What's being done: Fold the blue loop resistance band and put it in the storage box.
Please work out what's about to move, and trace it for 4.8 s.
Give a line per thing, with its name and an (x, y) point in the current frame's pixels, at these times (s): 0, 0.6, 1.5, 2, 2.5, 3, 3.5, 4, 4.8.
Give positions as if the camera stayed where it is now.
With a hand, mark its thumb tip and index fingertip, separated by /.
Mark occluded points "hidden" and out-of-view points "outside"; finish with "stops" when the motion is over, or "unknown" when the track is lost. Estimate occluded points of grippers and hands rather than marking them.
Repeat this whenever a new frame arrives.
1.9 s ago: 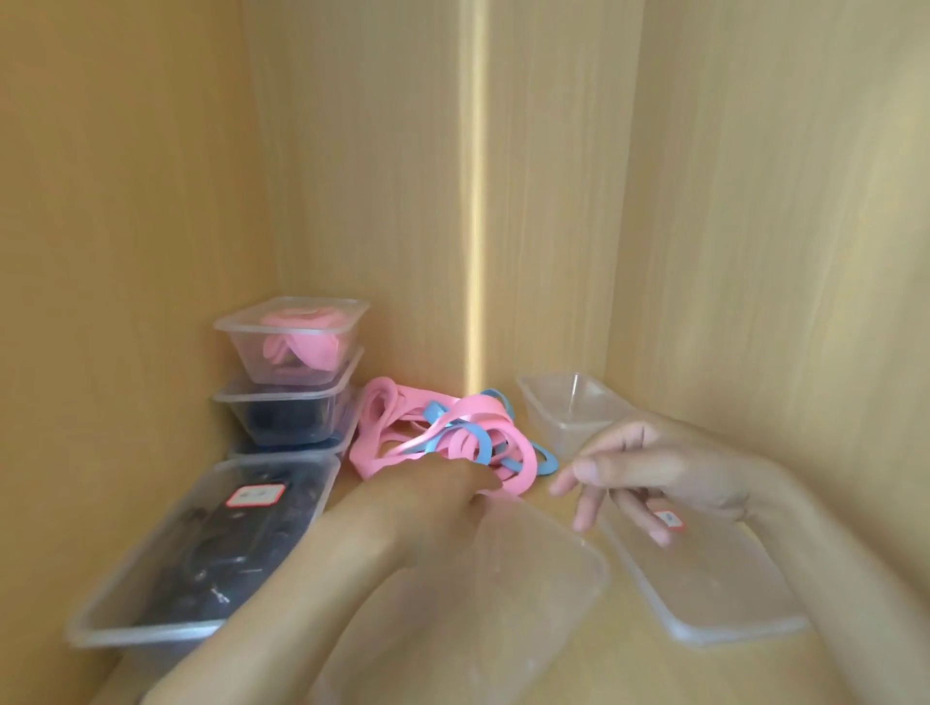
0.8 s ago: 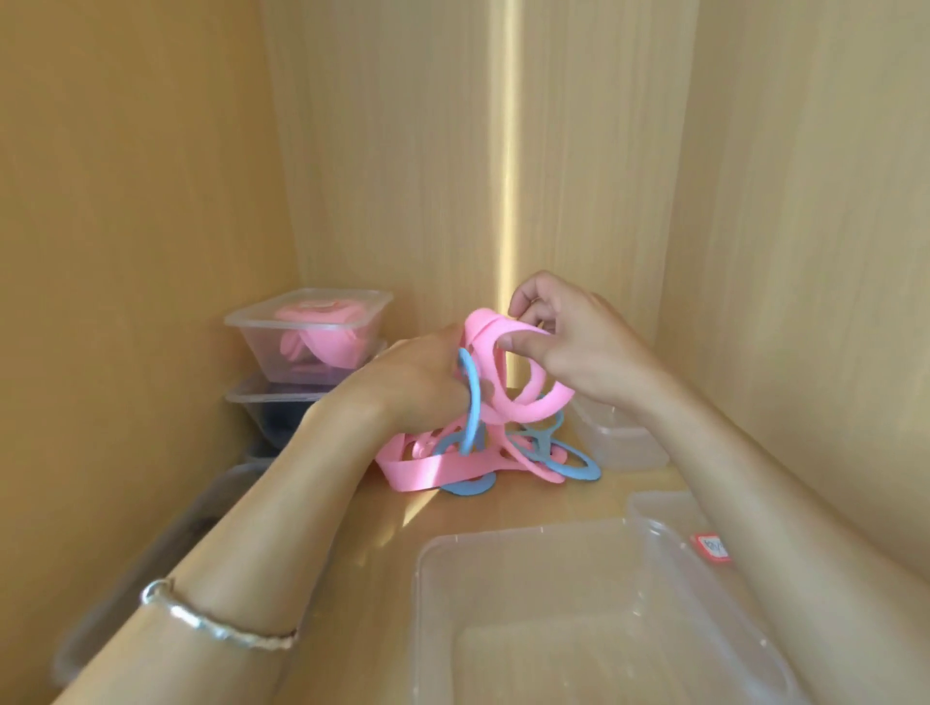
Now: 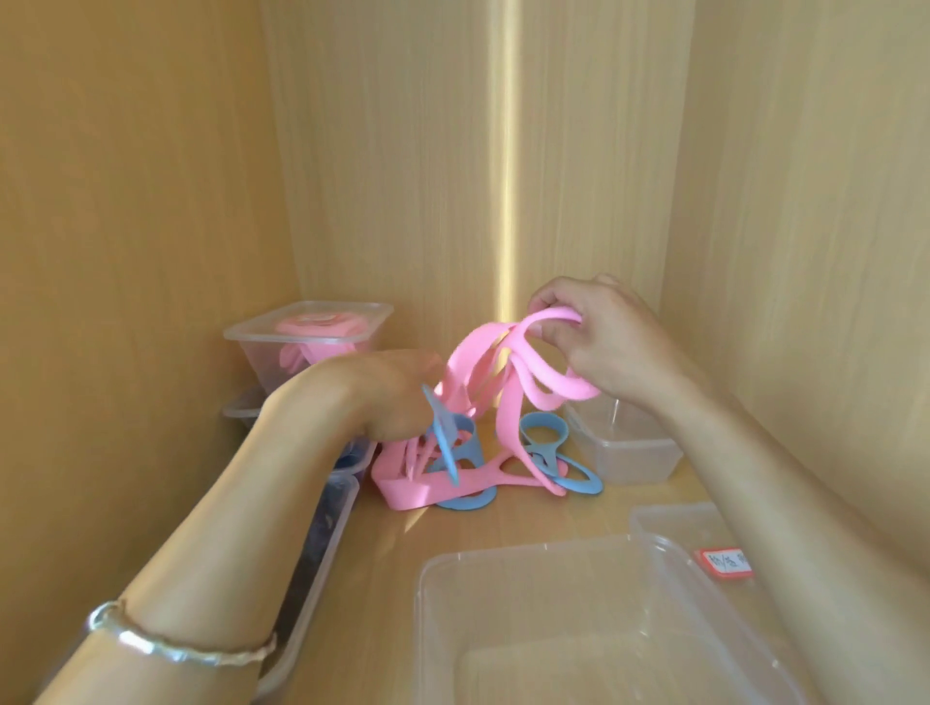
bunch of pink loop resistance bands: (501, 363) (511, 359) (541, 307) (482, 320) (449, 321) (507, 386) (489, 465) (422, 412) (414, 388)
blue loop resistance bands: (497, 458) (537, 487) stops
left hand: (412, 408)/(447, 376) (497, 334)/(501, 350) (548, 400)/(552, 406) (470, 317)/(482, 345) (442, 313)/(444, 307) (547, 429)/(528, 330) (551, 363)/(541, 337) (402, 232)/(442, 279) (307, 183)/(310, 195)
right hand: (538, 321)/(524, 319) (514, 294)/(508, 277) (623, 177)/(606, 145) (535, 341)/(533, 330) (544, 335)/(546, 334) (528, 304)/(530, 304) (527, 321)/(520, 329) (500, 488)/(486, 493) (689, 201)/(672, 190)

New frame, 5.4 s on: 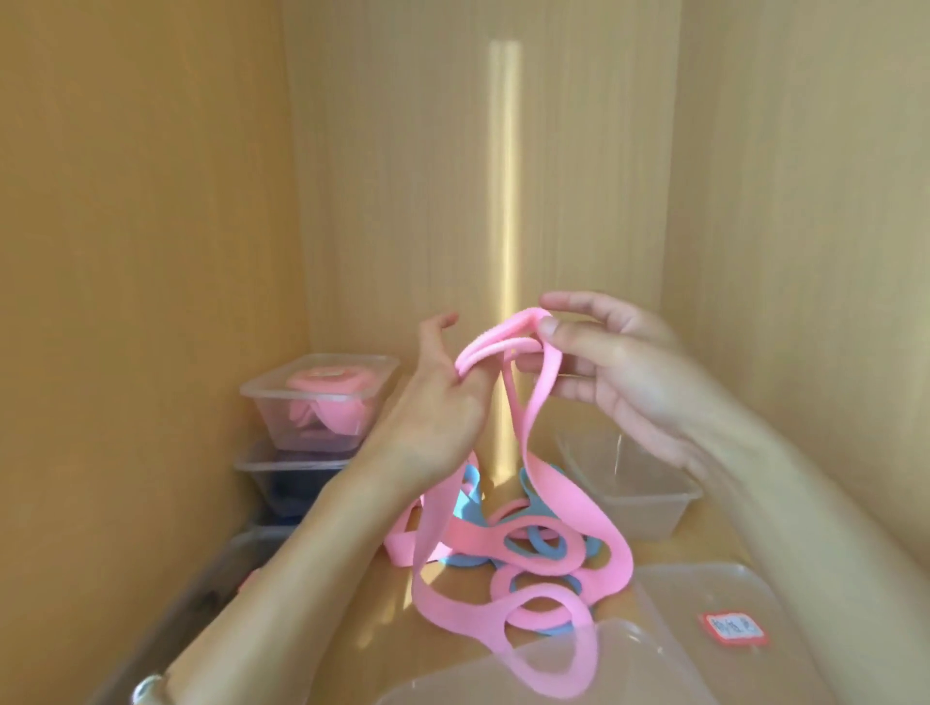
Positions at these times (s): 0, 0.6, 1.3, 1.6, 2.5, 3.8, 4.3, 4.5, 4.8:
bunch of pink loop resistance bands: (516, 436) (459, 469) (516, 442) (520, 450) (429, 291) (526, 390) (487, 370) (479, 361) (506, 383)
left hand: (493, 342)/(470, 316) (513, 327)/(476, 292) (561, 378)/(483, 301) (531, 404)/(475, 287) (429, 285)/(439, 241) (552, 441)/(550, 435) (549, 397)/(488, 402) (547, 374)/(460, 396) (546, 418)/(534, 414)
right hand: (536, 323)/(532, 298) (527, 314)/(528, 294) (458, 351)/(466, 316) (486, 347)/(465, 292) (630, 180)/(636, 125) (642, 174)/(663, 119) (684, 168)/(716, 100) (695, 172)/(717, 114) (686, 174)/(708, 116)

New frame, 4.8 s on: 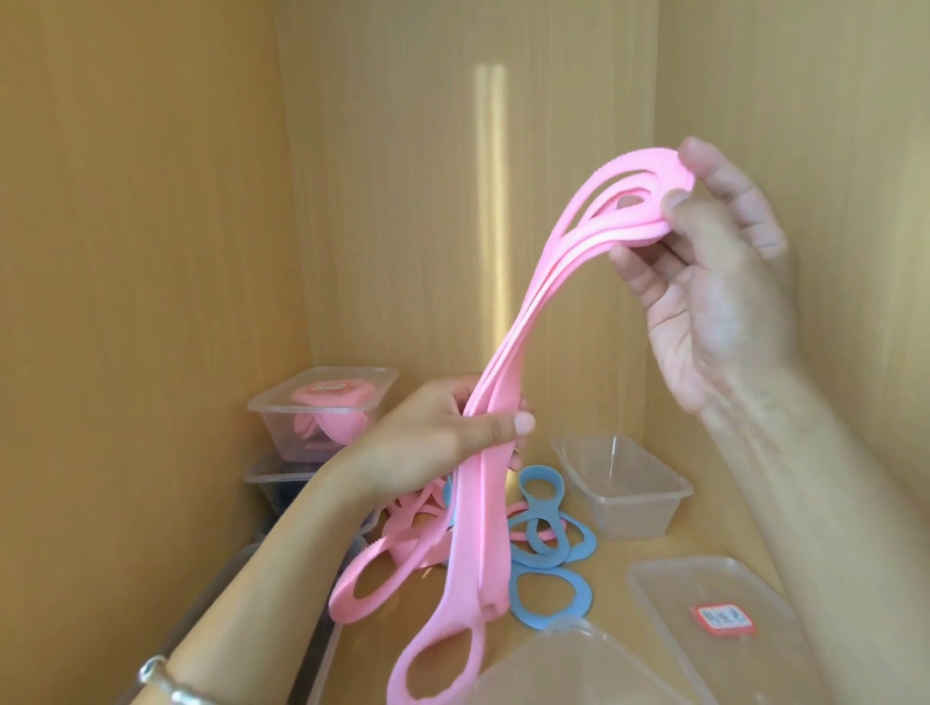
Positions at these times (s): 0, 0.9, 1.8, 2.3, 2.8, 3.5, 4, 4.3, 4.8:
bunch of pink loop resistance bands: (497, 392) (523, 385) (526, 393) (453, 363) (439, 460) (480, 491) (489, 482) (521, 411) (534, 447)
left hand: (536, 424)/(526, 421) (474, 460)/(537, 469) (522, 462)/(535, 464) (473, 375)/(451, 392) (434, 334)/(436, 362) (546, 366)/(497, 381) (540, 346)/(511, 390) (560, 454)/(536, 395) (537, 452)/(535, 373)
right hand: (655, 197)/(671, 146) (664, 188)/(681, 133) (651, 181)/(666, 133) (635, 336)/(630, 322) (507, 521)/(513, 518) (435, 461)/(451, 450) (461, 445)/(460, 447) (494, 372)/(505, 398) (521, 373)/(558, 288)

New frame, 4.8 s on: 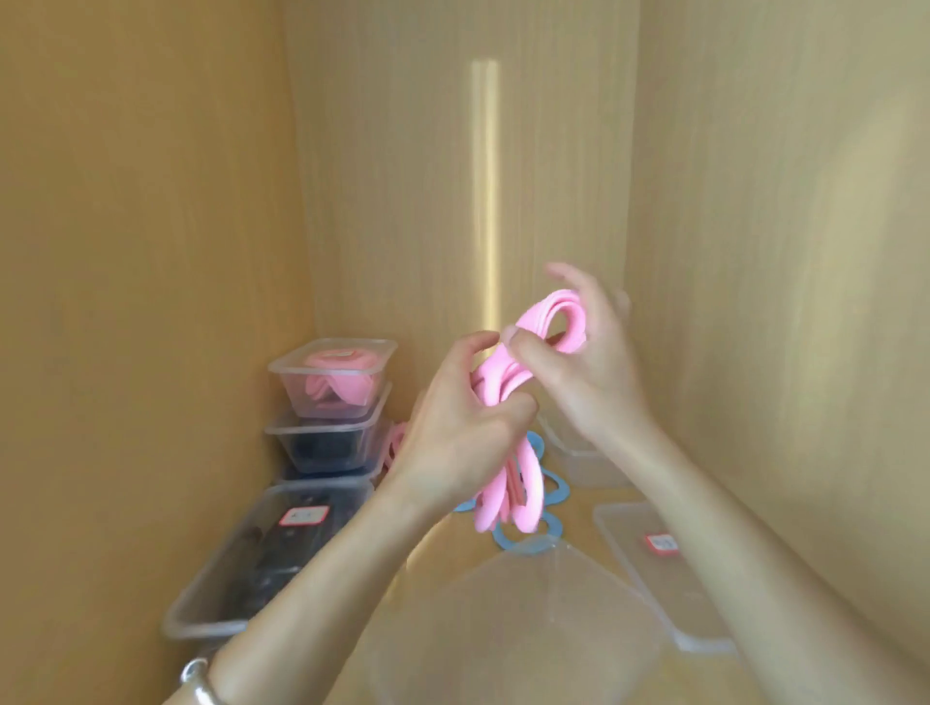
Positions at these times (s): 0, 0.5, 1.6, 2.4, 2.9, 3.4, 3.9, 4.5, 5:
bunch of pink loop resistance bands: (516, 392) (505, 554) (502, 624) (499, 634) (499, 606) (501, 607) (501, 607) (504, 611) (519, 631)
clear plastic lid with red label: (668, 574) (668, 574) (668, 574) (668, 574) (668, 574) (710, 610) (723, 587) (699, 593) (435, 539)
left hand: (518, 397)/(518, 336) (479, 519)/(497, 491) (525, 658)/(535, 603) (481, 598)/(507, 543) (476, 588)/(466, 564) (464, 552)/(434, 587) (482, 558)/(455, 587) (479, 556)/(434, 594) (473, 621)/(438, 639)
right hand: (507, 334)/(538, 267) (490, 700)/(477, 519) (527, 662)/(486, 591) (509, 603)/(466, 588) (634, 574)/(684, 591) (631, 575)/(656, 583) (645, 544)/(648, 543) (650, 536)/(642, 537) (460, 545)/(406, 533)

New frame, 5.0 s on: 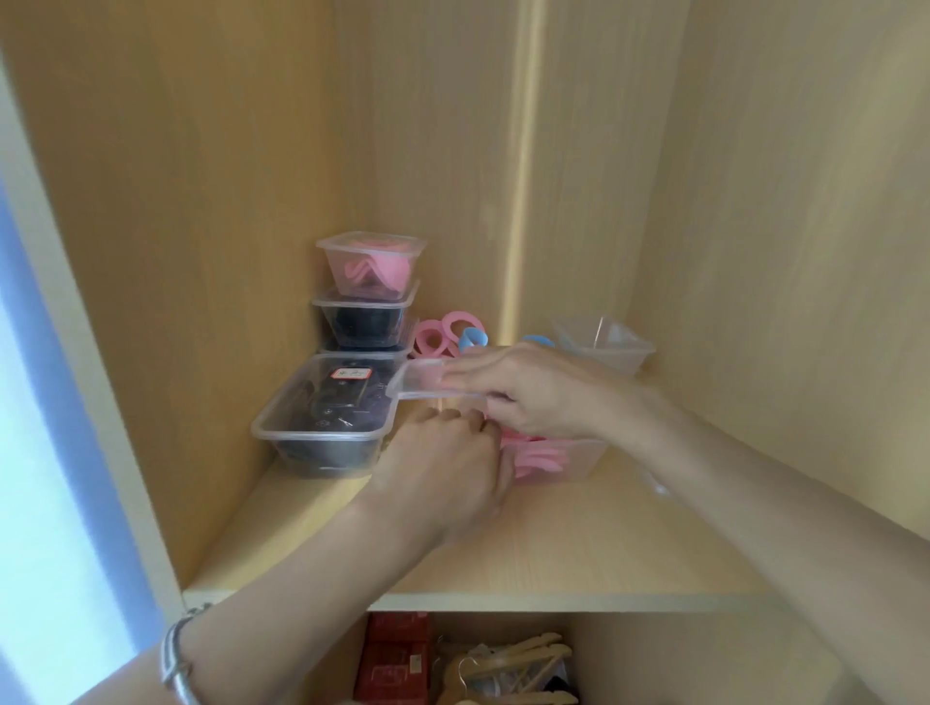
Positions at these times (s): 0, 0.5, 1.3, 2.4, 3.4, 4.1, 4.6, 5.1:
bunch of pink loop resistance bands: (532, 456) (523, 450) (523, 450) (523, 450) (554, 424) (400, 234) (376, 214) (376, 214)
clear plastic storage box: (552, 454) (552, 454) (552, 454) (553, 458) (563, 420) (394, 219) (369, 214) (369, 214)
clear plastic lid with red label: (472, 381) (503, 385) (529, 407) (555, 421) (570, 393) (404, 193) (370, 187) (370, 187)
clear plastic storage box: (603, 343) (603, 343) (603, 343) (603, 343) (603, 343) (582, 325) (590, 330) (545, 314)
left hand: (497, 448)/(465, 465) (473, 447)/(452, 428) (489, 458)/(495, 384) (566, 449)/(528, 380) (555, 470)/(555, 400) (413, 201)/(381, 201) (530, 247)/(516, 221) (520, 287)/(507, 262)
right hand: (488, 395)/(442, 388) (510, 423)/(463, 431) (543, 395)/(519, 370) (581, 388)/(555, 377) (599, 332)/(592, 355) (593, 329)/(595, 347) (600, 342)/(597, 352) (583, 292)/(622, 325)

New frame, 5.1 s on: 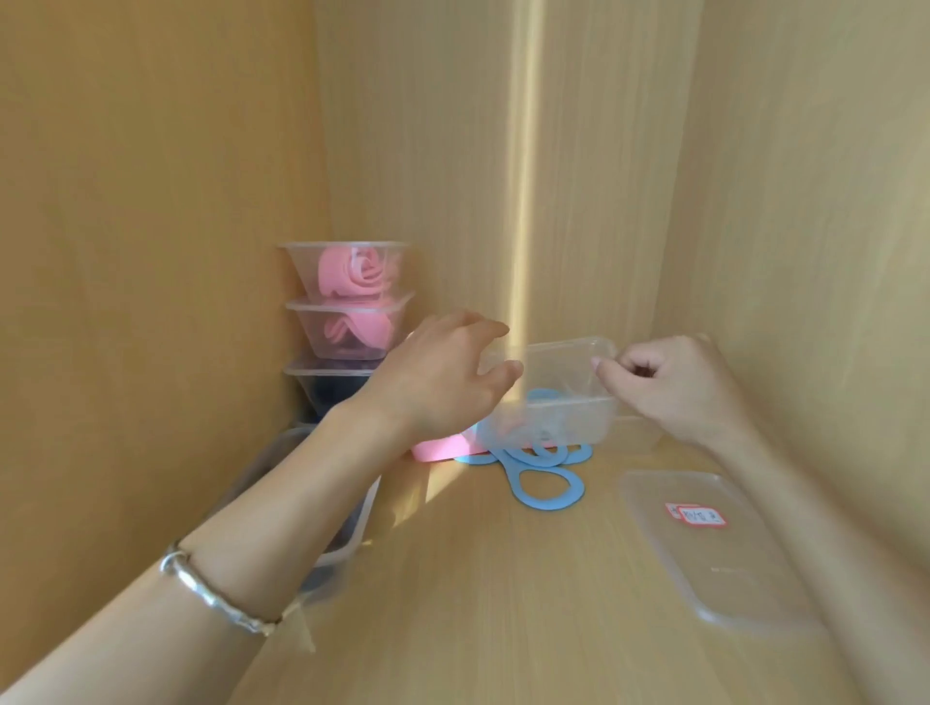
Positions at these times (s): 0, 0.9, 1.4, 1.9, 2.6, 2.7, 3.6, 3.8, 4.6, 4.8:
clear plastic storage box: (549, 392) (514, 501) stops
blue loop resistance bands: (530, 458) (530, 458) (517, 435) (515, 443) (501, 357) (505, 338) (507, 309) (521, 307) (538, 228) (557, 220)
left hand: (518, 357)/(504, 323) (518, 428)/(510, 391) (496, 421)/(494, 393) (495, 427)/(492, 397) (500, 375)/(508, 344) (503, 339)/(496, 287) (553, 324)/(504, 233) (546, 332)/(500, 220) (539, 257)/(537, 221) (573, 208)/(543, 174)
right hand: (596, 358)/(645, 399) (550, 416)/(543, 422) (566, 462)/(553, 451) (579, 497)/(551, 485) (539, 366)/(539, 369) (532, 316)/(538, 319) (497, 300)/(497, 305) (505, 292)/(502, 308) (532, 133)/(525, 152) (559, 74)/(553, 93)

